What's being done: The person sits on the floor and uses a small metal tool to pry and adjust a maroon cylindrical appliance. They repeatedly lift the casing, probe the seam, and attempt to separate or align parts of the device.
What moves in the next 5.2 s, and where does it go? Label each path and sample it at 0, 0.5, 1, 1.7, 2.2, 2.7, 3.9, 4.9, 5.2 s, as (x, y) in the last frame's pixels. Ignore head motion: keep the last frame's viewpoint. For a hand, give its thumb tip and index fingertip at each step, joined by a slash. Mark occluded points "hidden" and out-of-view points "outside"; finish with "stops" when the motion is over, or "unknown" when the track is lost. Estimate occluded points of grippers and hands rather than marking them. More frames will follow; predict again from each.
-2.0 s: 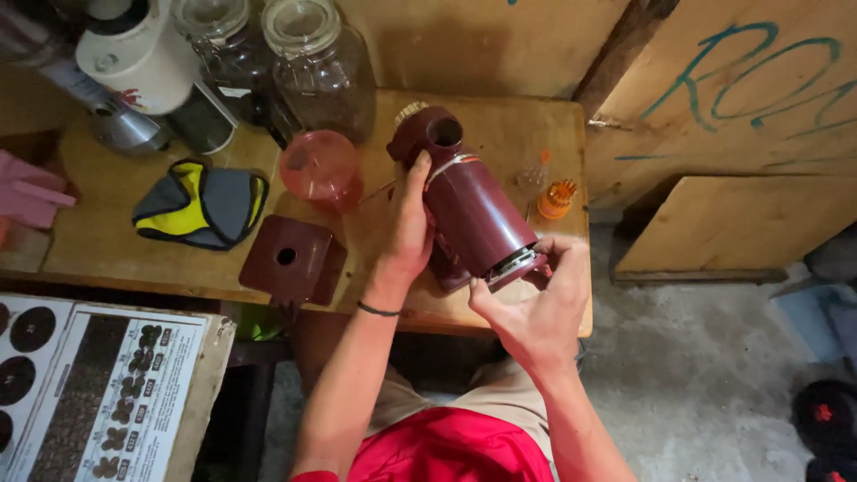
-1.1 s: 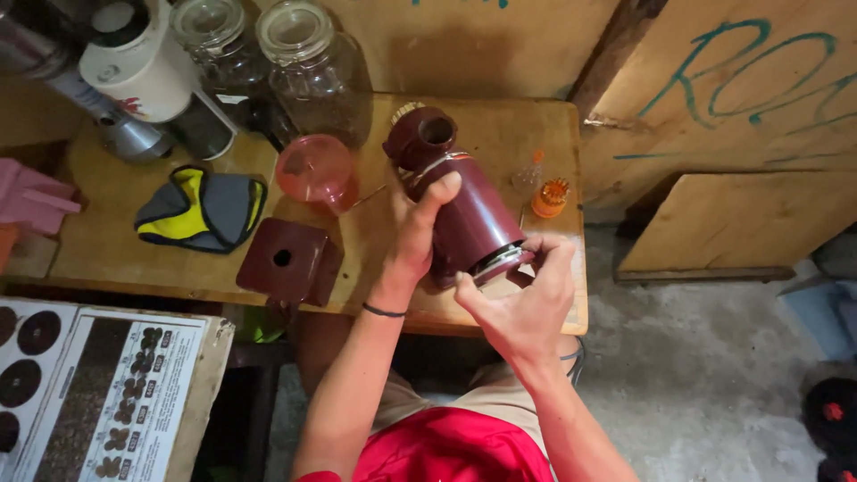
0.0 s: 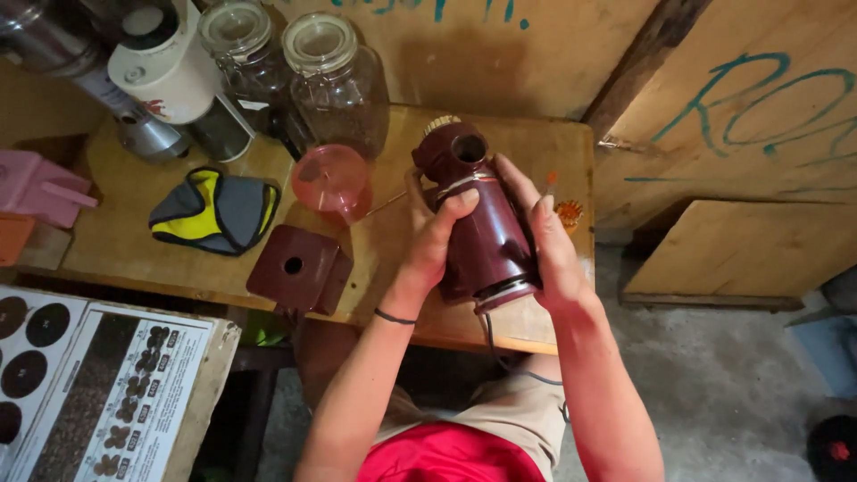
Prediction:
maroon electric coffee grinder: (478, 222) (481, 225) (482, 226) (486, 226) (487, 230) (488, 234) (488, 232) (488, 237) (491, 229)
left hand: (486, 189)/(442, 155) (490, 182)/(447, 150) (471, 206)/(452, 171) (458, 198)/(451, 180) (478, 200)/(456, 187) (480, 202)/(455, 186) (479, 204)/(458, 187) (488, 236)/(445, 184) (483, 230)/(445, 179)
right hand: (544, 199)/(494, 156) (519, 197)/(487, 164) (530, 192)/(496, 164) (541, 180)/(494, 166) (542, 188)/(496, 171) (577, 247)/(504, 189) (568, 271)/(533, 238) (567, 281)/(526, 250) (577, 262)/(531, 240)

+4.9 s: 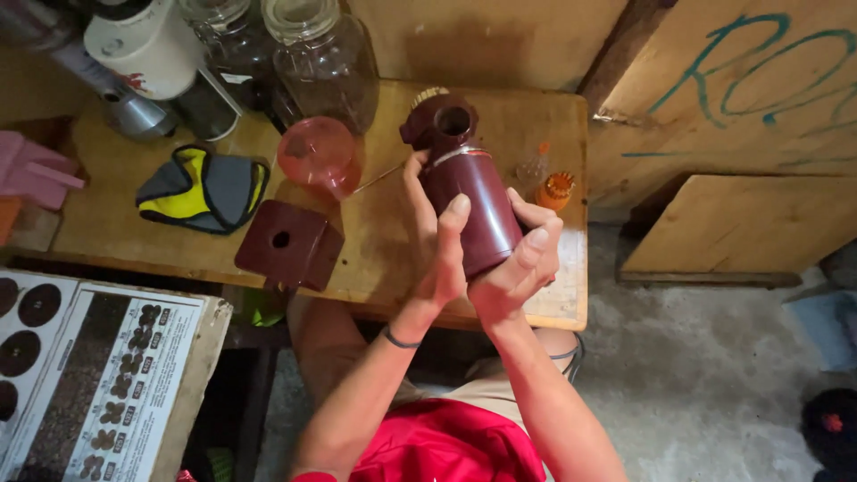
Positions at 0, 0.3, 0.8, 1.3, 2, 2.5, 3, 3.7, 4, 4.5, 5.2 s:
maroon electric coffee grinder: (469, 197) (472, 190) (474, 190) (467, 181) (467, 183) (461, 187) (465, 186) (463, 186) (465, 187) (460, 195) (455, 209)
left hand: (467, 194)/(426, 146) (462, 188)/(425, 140) (478, 204)/(437, 152) (478, 279)/(434, 140) (477, 280)/(438, 137) (470, 290)/(433, 139) (485, 266)/(436, 144) (468, 280)/(431, 141) (468, 280)/(433, 141) (495, 277)/(419, 158) (461, 277)/(401, 192)
right hand: (548, 239)/(508, 212) (558, 220)/(515, 202) (494, 281)/(486, 130) (481, 276)/(486, 132) (536, 186)/(505, 128) (541, 195)/(482, 143) (545, 208)/(503, 160) (545, 218)/(501, 175) (558, 217)/(526, 184) (567, 204)/(509, 179) (457, 255)/(532, 176)

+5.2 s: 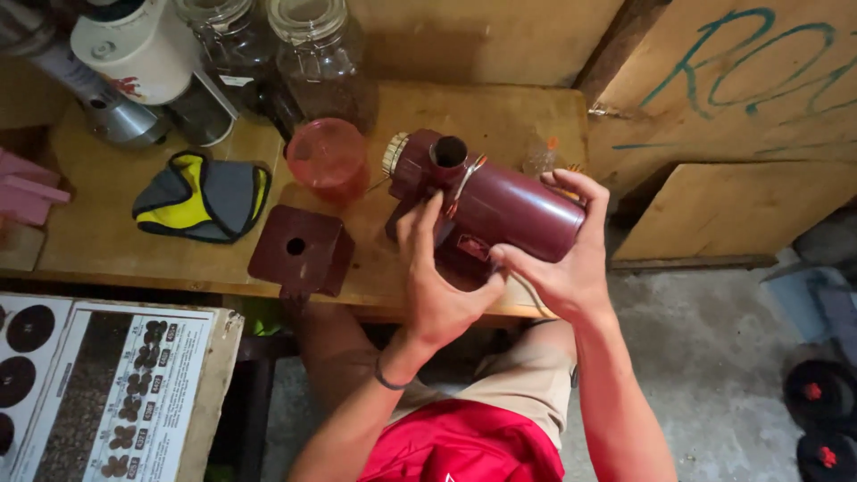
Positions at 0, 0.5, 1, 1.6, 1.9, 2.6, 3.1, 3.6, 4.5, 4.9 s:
left hand: (497, 275)/(437, 193) (394, 230)/(381, 201) (396, 130)/(411, 149) (409, 112)/(452, 139) (429, 120)/(455, 148) (420, 123)/(450, 144) (414, 126)/(447, 142) (422, 176)/(392, 128) (441, 201)/(384, 138) (475, 224)/(450, 209)
right hand: (493, 253)/(566, 172) (507, 247)/(559, 181) (504, 243)/(556, 181) (510, 243)/(560, 179) (511, 243)/(560, 178) (509, 241)/(560, 176) (510, 248)/(560, 178) (515, 253)/(559, 166) (551, 252)/(583, 175) (546, 252)/(583, 175)

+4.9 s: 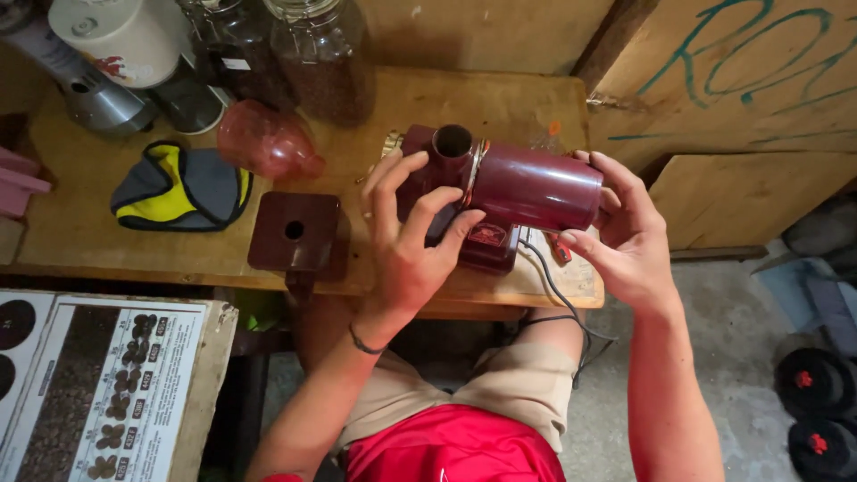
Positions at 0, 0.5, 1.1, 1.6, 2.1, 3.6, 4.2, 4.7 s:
left hand: (482, 207)/(456, 191) (470, 199)/(470, 194) (468, 216)/(451, 201) (457, 213)/(449, 208) (441, 182)/(449, 187) (465, 172)/(472, 161) (448, 166)/(460, 157) (449, 164)/(453, 156)
right hand: (554, 236)/(592, 155) (561, 235)/(596, 161) (595, 217)/(578, 209) (580, 223)/(607, 165) (562, 237)/(588, 158) (472, 234)/(482, 137) (474, 230)/(497, 167) (482, 225)/(497, 165)

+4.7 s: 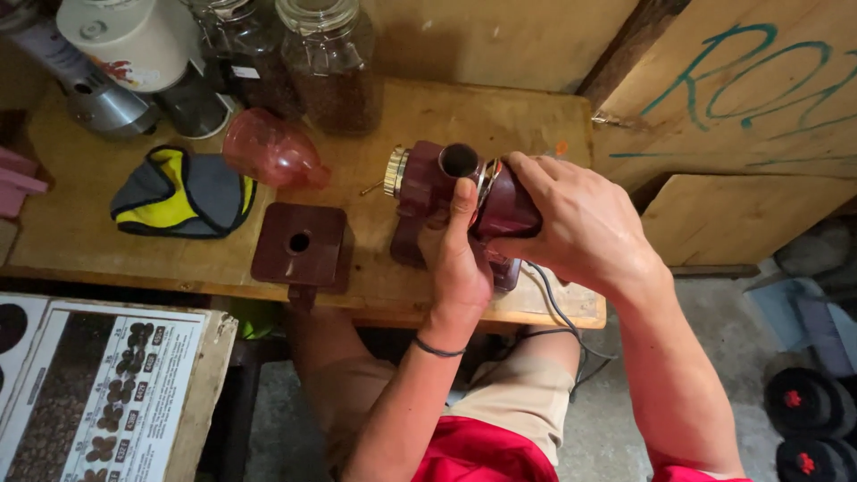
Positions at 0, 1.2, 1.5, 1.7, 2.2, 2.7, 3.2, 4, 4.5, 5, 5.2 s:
small metal screw: hidden hidden hidden hidden hidden hidden hidden hidden (440, 286) (454, 314) (470, 326)
left hand: (466, 184)/(469, 175) (455, 193)/(457, 168) (455, 190)/(468, 179) (453, 182)/(468, 170) (452, 182)/(460, 170) (465, 187)/(480, 183) (459, 190)/(470, 170) (419, 220)/(431, 214) (388, 259)/(434, 231) (364, 294)/(443, 244) (377, 313)/(455, 253)
right hand: (496, 246)/(513, 186) (487, 249)/(510, 178) (488, 243)/(509, 177) (487, 241)/(507, 170) (490, 244)/(512, 178) (488, 244)/(510, 180) (489, 242)/(515, 182) (476, 248)/(506, 179) (484, 255)/(505, 150) (497, 317)/(492, 308) (467, 343)/(477, 321)

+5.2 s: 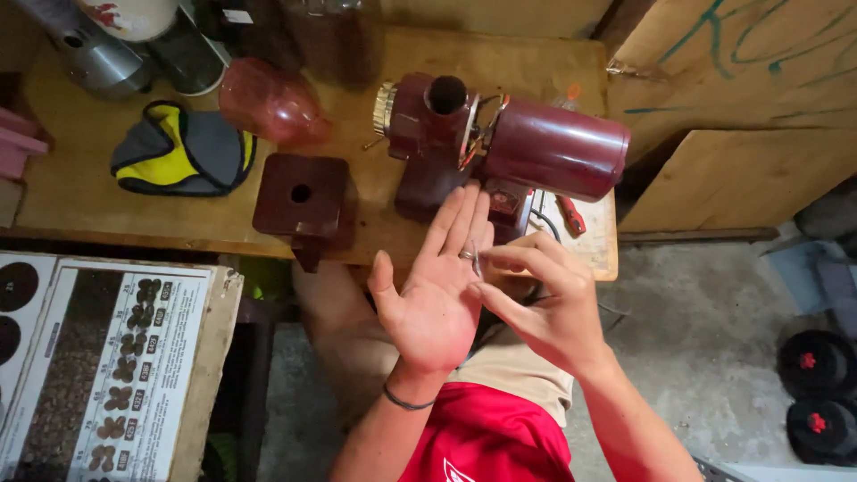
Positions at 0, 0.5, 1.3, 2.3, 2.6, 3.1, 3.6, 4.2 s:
small metal screw: (477, 265) (490, 263) (486, 248) hidden hidden hidden hidden hidden
left hand: (380, 251)/(461, 191) (436, 275)/(483, 196) (484, 246)/(484, 233) (442, 166)/(450, 153) (451, 161)/(456, 157) (456, 159)/(459, 157) (456, 149)/(455, 145) (455, 161)/(459, 147)
right hand: (474, 284)/(484, 262) (497, 265)/(498, 270) (489, 256)/(481, 258) (526, 79)/(513, 65) (489, 93)/(513, 100) (482, 90)/(494, 104) (483, 85)/(491, 90) (483, 88)/(485, 107)

